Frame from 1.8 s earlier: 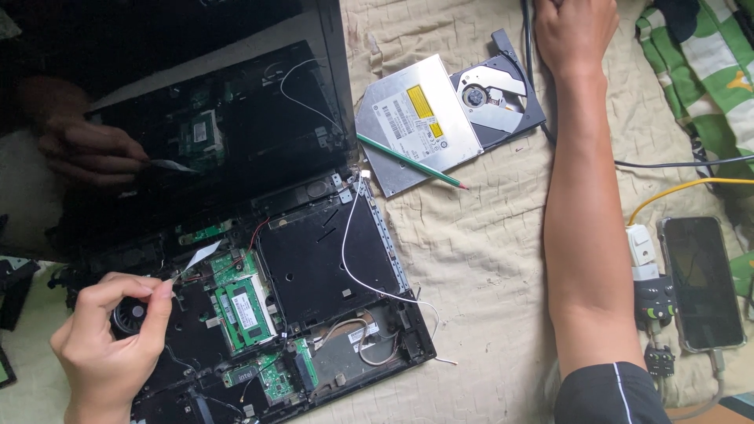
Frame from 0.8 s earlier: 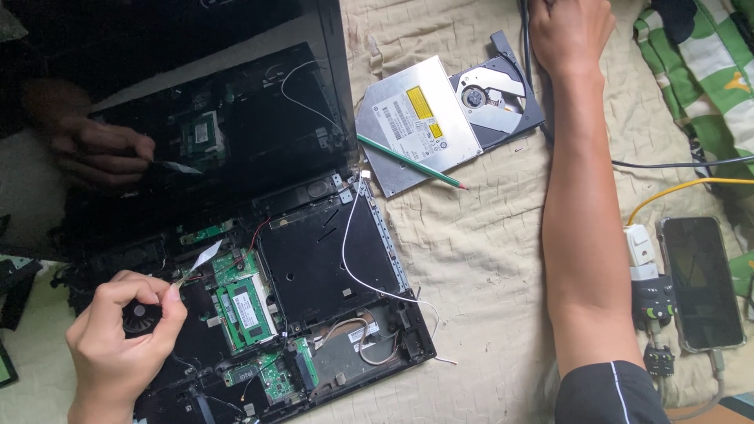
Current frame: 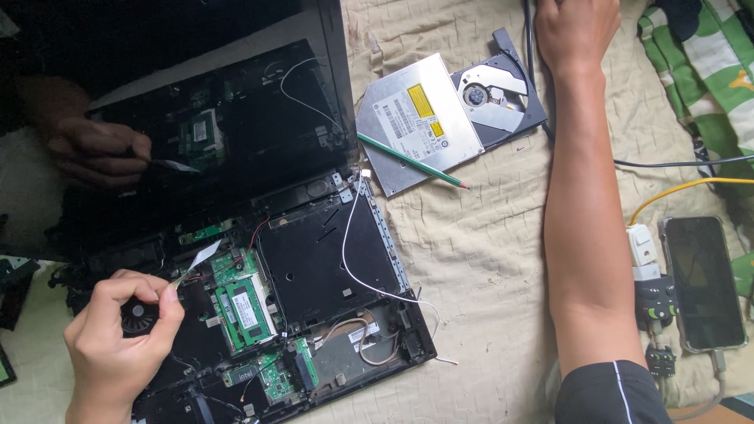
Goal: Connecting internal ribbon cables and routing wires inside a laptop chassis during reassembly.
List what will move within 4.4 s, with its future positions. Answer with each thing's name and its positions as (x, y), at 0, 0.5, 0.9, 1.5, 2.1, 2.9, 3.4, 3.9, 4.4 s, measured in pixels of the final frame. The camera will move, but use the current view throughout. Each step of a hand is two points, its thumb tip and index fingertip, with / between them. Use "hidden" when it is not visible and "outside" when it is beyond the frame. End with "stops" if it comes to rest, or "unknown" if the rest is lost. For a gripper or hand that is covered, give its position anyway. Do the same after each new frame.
white flat ribbon cable: (201, 257) (203, 256) (202, 256) (202, 259) (203, 267) (220, 274) stops
small silver screwdriver: hidden (556, 3) outside outside outside outside stops
left hand: (170, 285)/(149, 299) (171, 285)/(151, 301) (169, 287)/(153, 292) (167, 293)/(159, 282) (185, 295)/(174, 291) (209, 297)/(208, 285) (208, 298)/(200, 307) (206, 296)/(196, 309) (208, 298)/(203, 303)
right hand: outside/(566, 1) outside/(576, 16) outside/(567, 8) outside outside/(573, 8) (566, 2)/outside outside (564, 2)/outside (563, 1)/outside

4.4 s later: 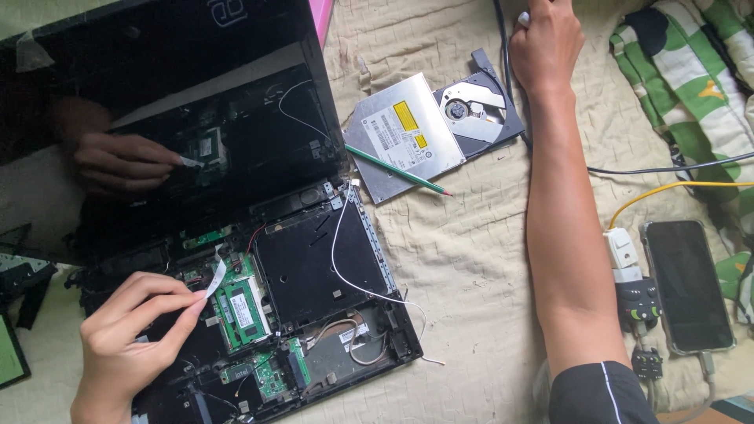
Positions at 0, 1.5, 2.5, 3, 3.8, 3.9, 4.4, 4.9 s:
small silver screwdriver: (524, 20) (549, 39) (336, 180) (323, 187) (332, 185) (334, 185) (345, 183) (340, 146)
left hand: (204, 298)/(199, 303) (195, 301)/(195, 301) (184, 294)/(188, 298) (185, 294)/(185, 298) (193, 299)/(194, 295) (198, 302)/(201, 282) (325, 249)/(298, 205) (327, 248)/(303, 203)
right hand: (538, 23)/outside outside/(513, 41) (325, 200)/(327, 193) (313, 206)/(315, 196) (267, 213)/(324, 206) (274, 226)/(298, 213) (315, 232)/(317, 205) (311, 179)/(328, 172)

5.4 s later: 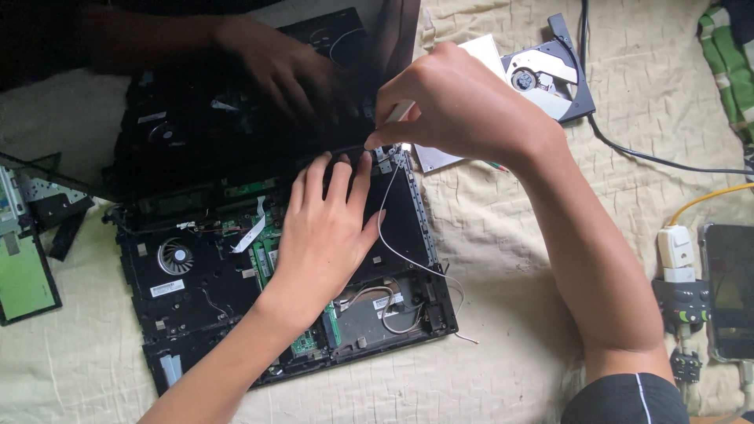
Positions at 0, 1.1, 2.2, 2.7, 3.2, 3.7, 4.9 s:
right hand: (374, 144)/(388, 135) (375, 155)/(380, 138) (378, 150)/(387, 135) (375, 147)/(380, 139) (386, 128)/(376, 121) (365, 133)/(364, 116) (351, 141)/(385, 142)

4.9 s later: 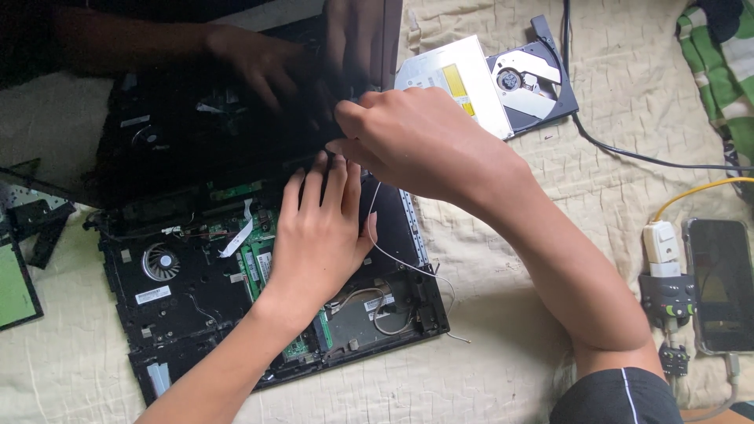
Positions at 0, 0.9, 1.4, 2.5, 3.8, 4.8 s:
right hand: (338, 142)/(372, 142) (362, 140)/(348, 125) (359, 144)/(360, 136) (355, 138)/(364, 132) (366, 129)/(374, 130) (357, 135)/(376, 140)

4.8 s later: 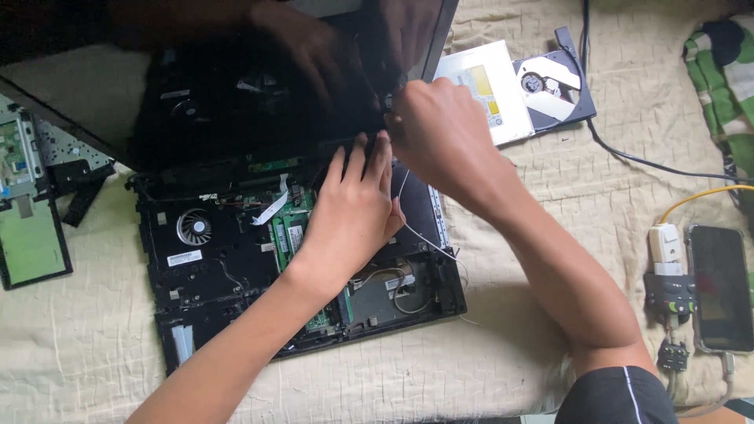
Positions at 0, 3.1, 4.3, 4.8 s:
left hand: (393, 199)/(385, 147) (375, 172)/(390, 144) (391, 191)/(384, 159) (390, 191)/(383, 159)

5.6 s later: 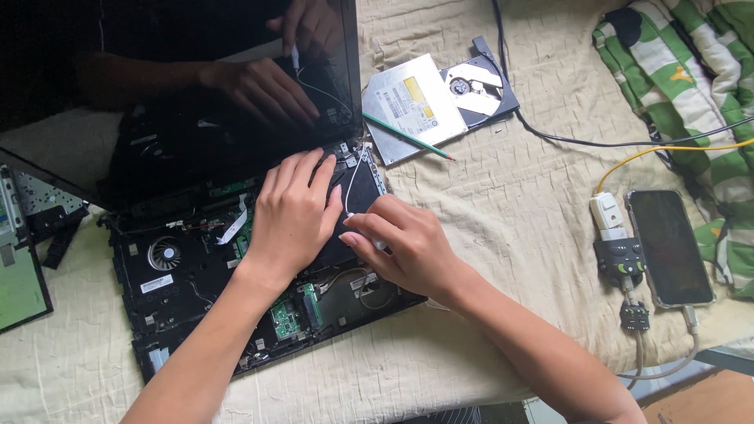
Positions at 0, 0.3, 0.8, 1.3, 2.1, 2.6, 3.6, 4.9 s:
small silver screwdriver: (378, 244) (379, 242) (414, 208) (409, 213) (406, 217) (403, 221) (398, 228) (391, 218)
right hand: (348, 234)/(344, 227) (350, 232)/(346, 224) (382, 195)/(375, 193) (379, 198)/(372, 198) (375, 203)/(369, 201) (373, 206)/(369, 202) (368, 214)/(365, 208) (359, 208)/(353, 208)

